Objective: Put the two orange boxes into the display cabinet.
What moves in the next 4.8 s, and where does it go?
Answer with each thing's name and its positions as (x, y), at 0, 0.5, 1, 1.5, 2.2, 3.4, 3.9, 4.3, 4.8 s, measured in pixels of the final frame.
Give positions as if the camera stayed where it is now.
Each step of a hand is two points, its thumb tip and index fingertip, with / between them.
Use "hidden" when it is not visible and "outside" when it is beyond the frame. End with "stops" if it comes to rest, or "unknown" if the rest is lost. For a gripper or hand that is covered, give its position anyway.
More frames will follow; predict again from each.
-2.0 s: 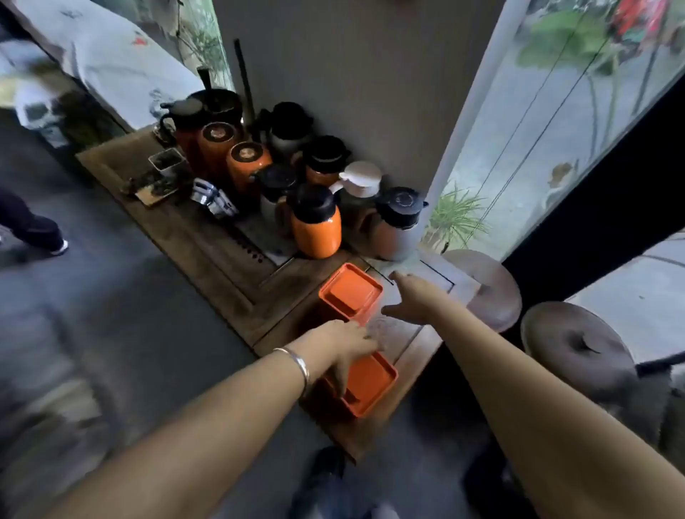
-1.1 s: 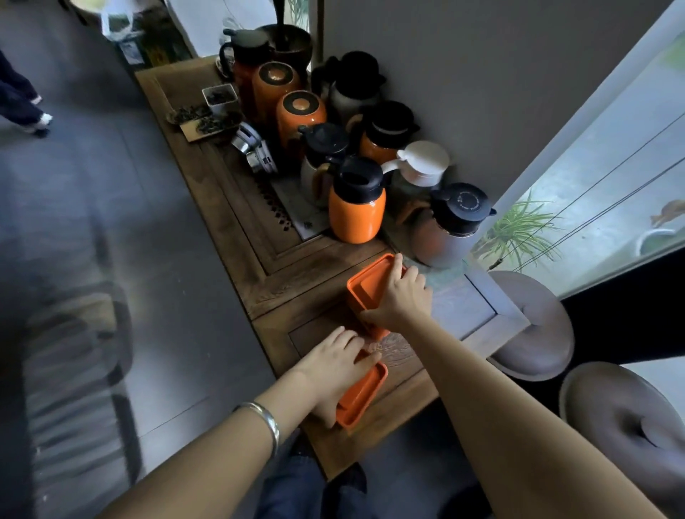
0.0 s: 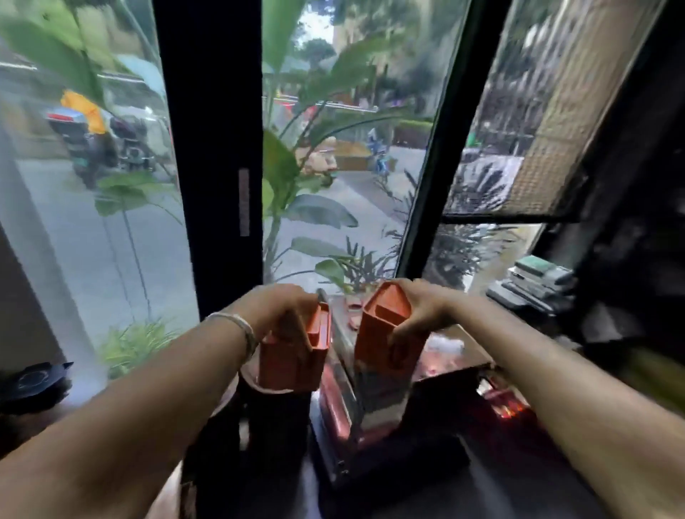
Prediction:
orange tea box: (293, 353) outside outside outside outside hidden hidden hidden hidden
orange tea box: (387, 332) outside hidden outside outside hidden hidden hidden hidden
left hand: (317, 332)/(306, 315) outside outside outside outside unknown
right hand: (390, 342)/(389, 296) outside unknown

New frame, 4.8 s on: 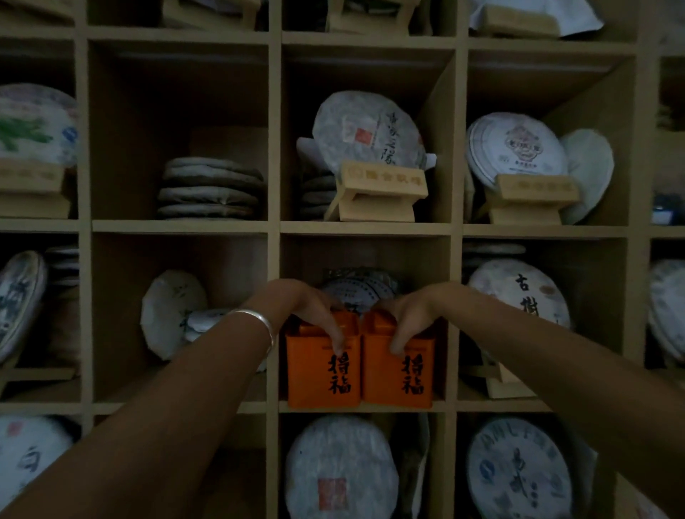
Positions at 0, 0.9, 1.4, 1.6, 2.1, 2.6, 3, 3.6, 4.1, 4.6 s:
orange tea box: (323, 363) (326, 366) (336, 363) (337, 360) (337, 360) (337, 361) (338, 360) (337, 362) (337, 362) hidden
left hand: (340, 358)/(344, 322) (331, 373)/(346, 310) (332, 366)/(354, 316) (336, 363)/(354, 314) (334, 362)/(354, 313) (331, 363)/(347, 317) (327, 361)/(344, 313) (346, 362)/(347, 291) (422, 364)/(429, 300) unknown
right hand: (399, 355)/(375, 313) (385, 362)/(368, 306) (409, 362)/(381, 319) (406, 360)/(380, 319) (405, 360)/(380, 320) (414, 361)/(399, 326) (416, 357)/(397, 322) (408, 360)/(393, 314) (501, 375)/(494, 307) unknown

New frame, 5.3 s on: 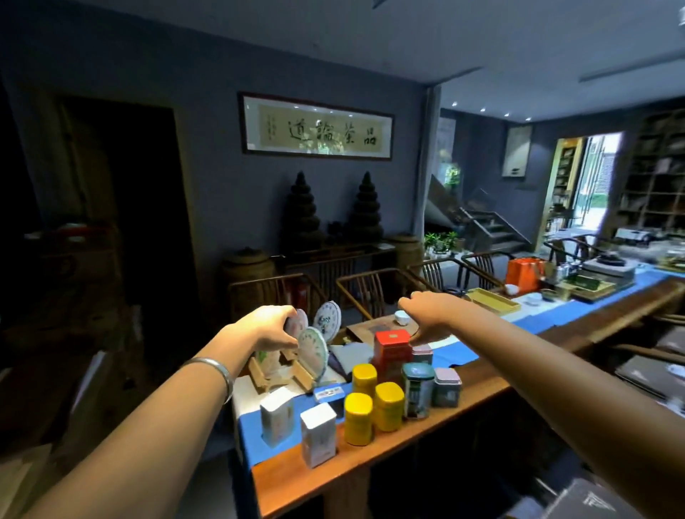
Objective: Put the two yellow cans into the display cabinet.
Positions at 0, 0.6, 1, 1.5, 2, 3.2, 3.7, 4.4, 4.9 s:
yellow tea can: (359, 418) (359, 418) (359, 418) (359, 418) (368, 423) outside hidden hidden hidden
yellow tea can: (389, 407) (389, 407) (389, 407) (389, 407) (386, 410) outside outside hidden hidden
left hand: (297, 344)/(296, 315) (334, 363)/(329, 339) (348, 392)/(348, 375) (362, 421)/(361, 390) (372, 428)/(360, 400) outside unknown
right hand: (405, 343)/(404, 308) (391, 361)/(387, 341) (387, 383)/(380, 365) (396, 404)/(378, 385) (396, 414)/(372, 386) outside/(291, 505) unknown

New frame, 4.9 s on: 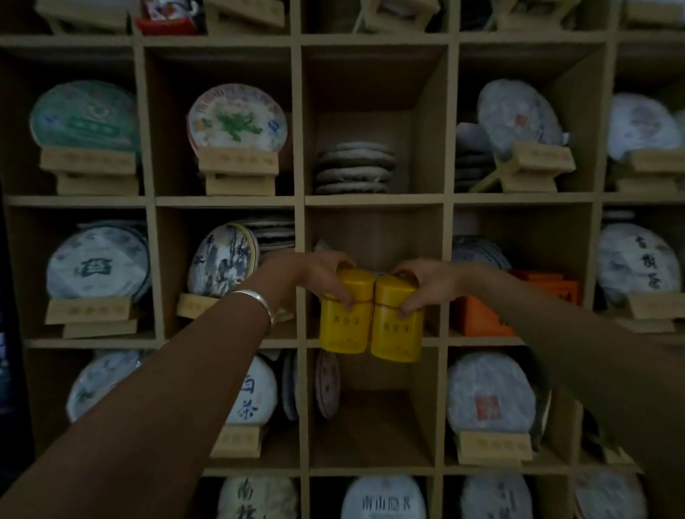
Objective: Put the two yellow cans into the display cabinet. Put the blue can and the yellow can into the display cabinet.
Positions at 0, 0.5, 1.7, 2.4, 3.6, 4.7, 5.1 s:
yellow tea can: (347, 311) (335, 307) stops
yellow tea can: (397, 319) (378, 307) (371, 304) stops
left hand: (353, 307)/(355, 263) (343, 305)/(340, 270) (337, 307)/(339, 269) (350, 296)/(355, 251) unknown
right hand: (395, 313)/(390, 279) (375, 301)/(369, 278) (377, 312)/(374, 271) (378, 312)/(381, 262) unknown

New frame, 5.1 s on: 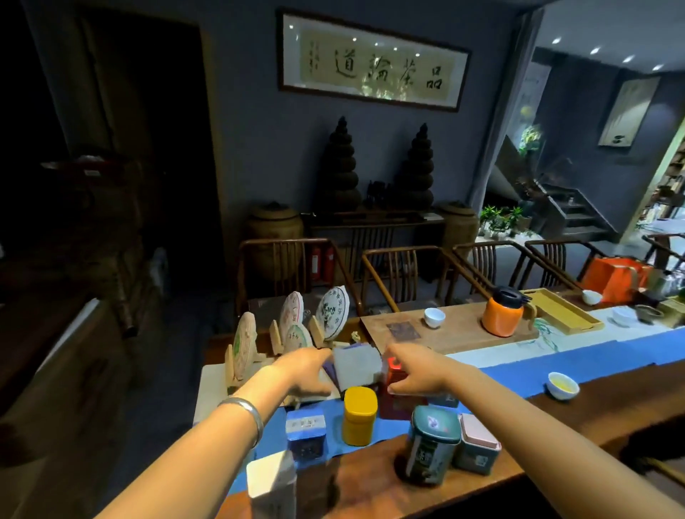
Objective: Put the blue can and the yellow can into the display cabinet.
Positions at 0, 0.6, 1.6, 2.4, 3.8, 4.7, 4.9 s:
yellow tea can: (360, 415) (360, 415) (352, 415) (342, 359) hidden hidden hidden
blue tea can: (306, 436) (306, 436) (314, 423) (287, 380) hidden hidden hidden
left hand: (331, 388)/(332, 361) (320, 436)/(309, 400) (319, 436)/(305, 411) (296, 393)/(279, 367) unknown
right hand: (388, 386)/(385, 355) (360, 416)/(348, 370) (357, 428)/(343, 384) (346, 369)/(325, 331) unknown

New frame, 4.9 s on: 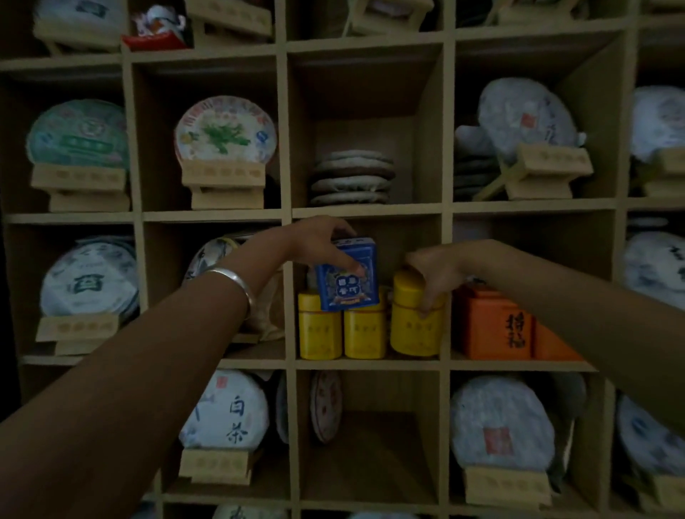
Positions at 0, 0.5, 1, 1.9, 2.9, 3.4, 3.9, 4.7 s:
blue tea can: (347, 274) (363, 270) stops
left hand: (362, 268)/(356, 236) (376, 270)/(370, 234) (381, 269)/(371, 237) (377, 264)/(368, 240) (379, 260)/(369, 240) (380, 254)/(369, 228) (375, 262)/(364, 227) (337, 283)/(324, 241)
right hand: (418, 317)/(401, 273) (416, 318)/(402, 287) (405, 322)/(405, 293) (405, 321)/(399, 288) (405, 322)/(398, 290) (402, 324)/(397, 287) (403, 322)/(399, 291) (417, 308)/(411, 261)

